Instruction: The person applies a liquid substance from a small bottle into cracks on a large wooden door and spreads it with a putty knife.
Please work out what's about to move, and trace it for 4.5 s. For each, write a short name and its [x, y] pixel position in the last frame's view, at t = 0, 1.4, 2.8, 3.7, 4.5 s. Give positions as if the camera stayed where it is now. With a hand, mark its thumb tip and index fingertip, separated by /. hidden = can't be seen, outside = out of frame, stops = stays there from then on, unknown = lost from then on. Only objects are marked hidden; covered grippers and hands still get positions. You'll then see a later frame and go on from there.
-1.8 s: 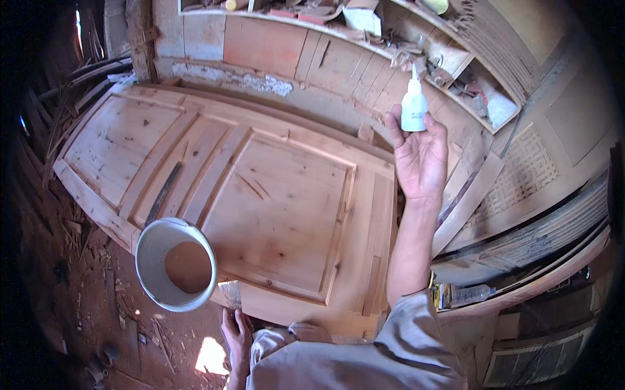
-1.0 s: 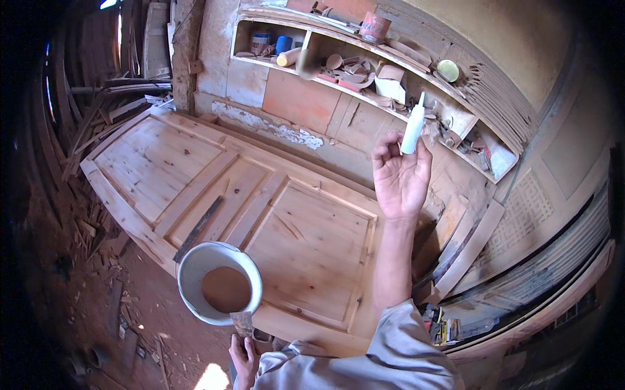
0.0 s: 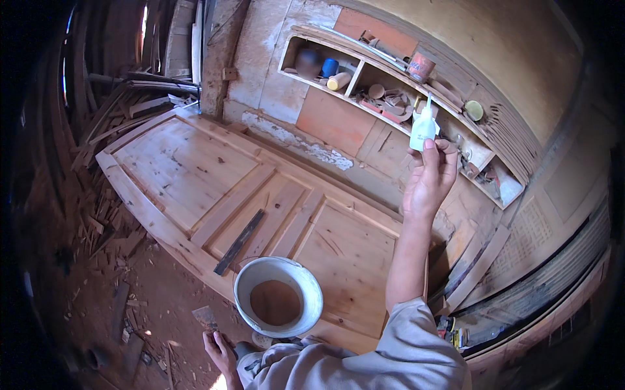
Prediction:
small white glue bottle: [424, 128] [64, 72] hidden hidden hidden
metal putty knife: [207, 321] [204, 385] [287, 360] [382, 299] [367, 309]
left hand: [214, 332]/[220, 338] [210, 385]/[217, 387] [303, 374]/[291, 368] [373, 328]/[369, 309] [353, 340]/[346, 326]
right hand: [433, 143]/[436, 141] [143, 122]/[151, 115] [371, 300]/[368, 297] [375, 308]/[361, 307] [367, 321]/[359, 317]

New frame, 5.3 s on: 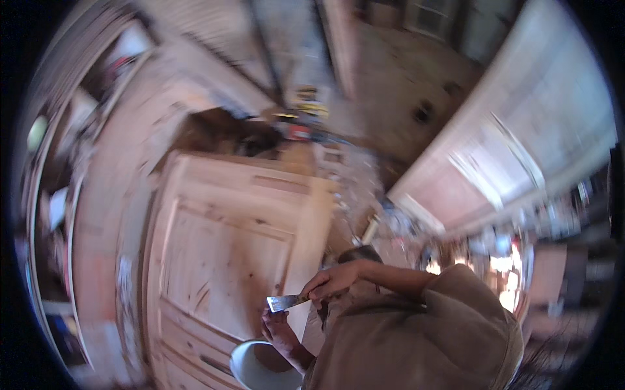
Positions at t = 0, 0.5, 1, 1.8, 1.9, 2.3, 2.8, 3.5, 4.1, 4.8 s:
metal putty knife: [287, 302] [345, 325] [376, 347] [411, 385] [415, 381] [409, 351] [370, 300] [380, 273] [374, 227] [390, 145]
left hand: [268, 318]/[267, 307] [323, 319]/[325, 314] [354, 342]/[354, 339] [395, 384]/[396, 380] [399, 384]/[401, 380] [398, 358]/[399, 351] [351, 303]/[351, 296] [350, 291]/[350, 281] [370, 237]/[369, 234] [386, 135]/[382, 136]
right hand: [311, 299]/[302, 303] [364, 338]/[355, 332] [396, 363]/[388, 353] [430, 387]/[422, 384] [428, 383]/[421, 380] [424, 348]/[417, 346] [387, 299]/[380, 299] [394, 264]/[393, 262] [398, 233]/[394, 227] [398, 171]/[393, 170]

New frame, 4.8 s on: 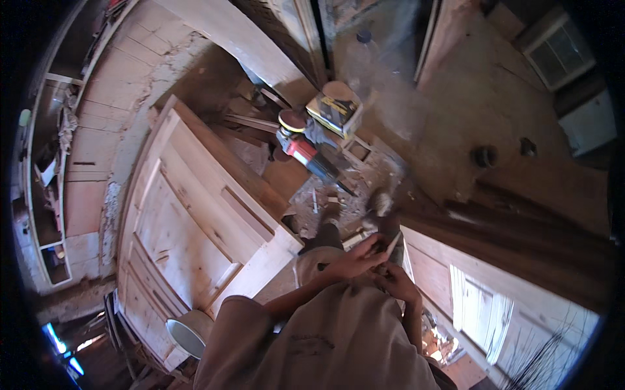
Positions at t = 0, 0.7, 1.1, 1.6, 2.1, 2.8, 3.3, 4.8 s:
metal putty knife: [390, 250] [476, 160] [498, 102] [516, 88] [533, 56] [526, 25] outside outside
left hand: [384, 254]/[387, 240] [477, 156]/[473, 158] [501, 93]/[498, 96] [522, 82]/[519, 86] [536, 54]/[534, 57] [527, 24]/[526, 26] outside outside
right hand: [375, 278]/[375, 268] [463, 181]/[466, 177] [481, 117]/[482, 123] [508, 89]/[504, 97] [534, 60]/[531, 65] [529, 27]/[529, 30] outside [487, 9]/[491, 12]

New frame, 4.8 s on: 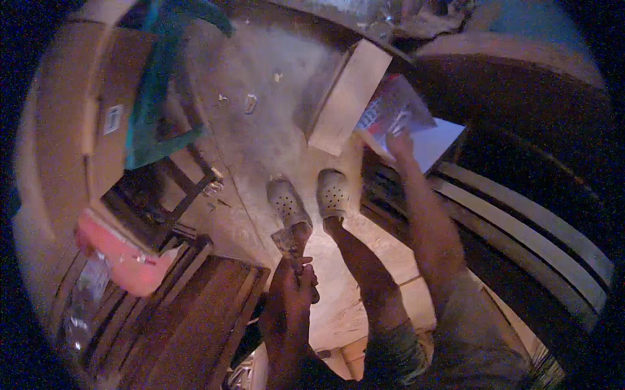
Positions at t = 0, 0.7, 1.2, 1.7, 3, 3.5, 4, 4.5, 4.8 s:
metal putty knife: [289, 249] [256, 220] [284, 247] [294, 321] hidden outside outside outside outside
small white glue bottle: hidden hidden [396, 112] hidden [287, 381] outside outside outside outside
left hand: [308, 269]/[309, 264] [280, 243]/[281, 248] [303, 265]/[307, 264] [341, 334]/[345, 330] [389, 370]/[390, 365] outside outside outside outside
right hand: [393, 130]/[411, 125] [400, 104]/[413, 99] [388, 114]/[399, 112] [339, 300]/[344, 282] [295, 382]/[290, 375] outside outside outside outside

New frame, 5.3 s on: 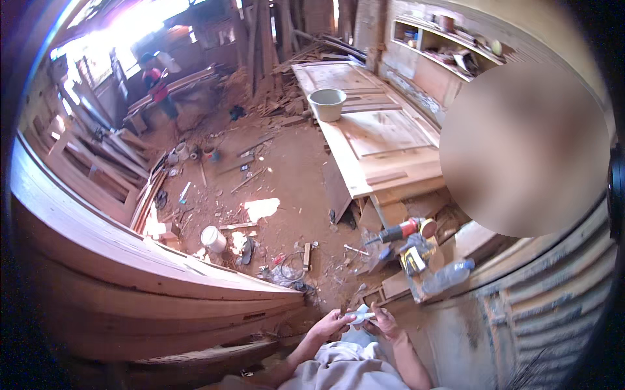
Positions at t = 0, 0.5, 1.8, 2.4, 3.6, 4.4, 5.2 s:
metal putty knife: [344, 307] [308, 255] [273, 147] [262, 131] [322, 103] [314, 99] [322, 103]
small white glue bottle: [359, 316] [334, 242] [282, 138] [259, 134] [319, 111] [319, 106] [324, 112]
small clear plastic wrapper: hidden hidden hidden [268, 120] [353, 131] hidden hidden
left hand: [355, 317]/[357, 324] [323, 254]/[320, 262] [274, 148]/[275, 156] [260, 135]/[268, 143] [320, 107]/[321, 113] [318, 104]/[321, 106] [326, 109]/[327, 112]
right hand: [371, 307]/[360, 320] [328, 248]/[337, 254] [277, 137]/[282, 146] [265, 119]/[263, 128] [349, 130]/[350, 132] [436, 71]/[433, 74] [334, 105]/[328, 113]

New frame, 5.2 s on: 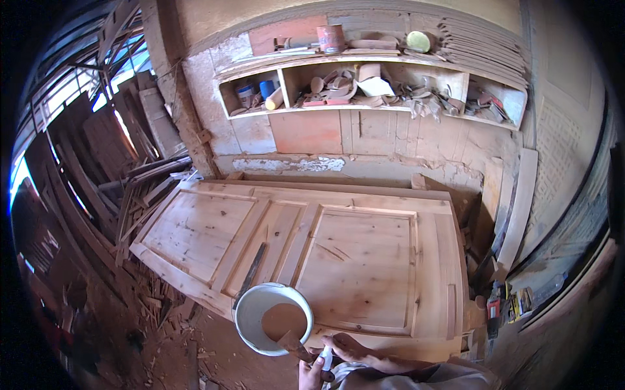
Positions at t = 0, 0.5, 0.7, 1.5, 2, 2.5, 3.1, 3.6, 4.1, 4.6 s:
metal putty knife: [296, 348] [313, 344] [321, 341] [351, 336] [401, 297] [394, 325] [386, 321] [375, 315] [371, 324] [367, 334]
small white glue bottle: [325, 360] [339, 355] [338, 354] [343, 357] [347, 343] stops
small pointed bottle cap: [327, 347] [365, 312] [370, 305] [373, 311] [373, 311] [373, 311] [373, 311] [373, 311] hidden hidden
left hand: [325, 356]/[320, 349] [338, 353]/[335, 349] [340, 354]/[339, 351] [359, 352]/[354, 345] [353, 348]/[349, 347] [351, 346]/[350, 342] [355, 344]/[351, 340] stops
right hand: [325, 339]/[330, 355] [355, 314]/[361, 325] [366, 308]/[373, 313] [348, 349]/[347, 339] [416, 287]/[411, 286] [395, 331]/[399, 328] [366, 331]/[377, 301] [368, 324]/[377, 299] [354, 332]/[355, 310] [352, 336]/[352, 312]

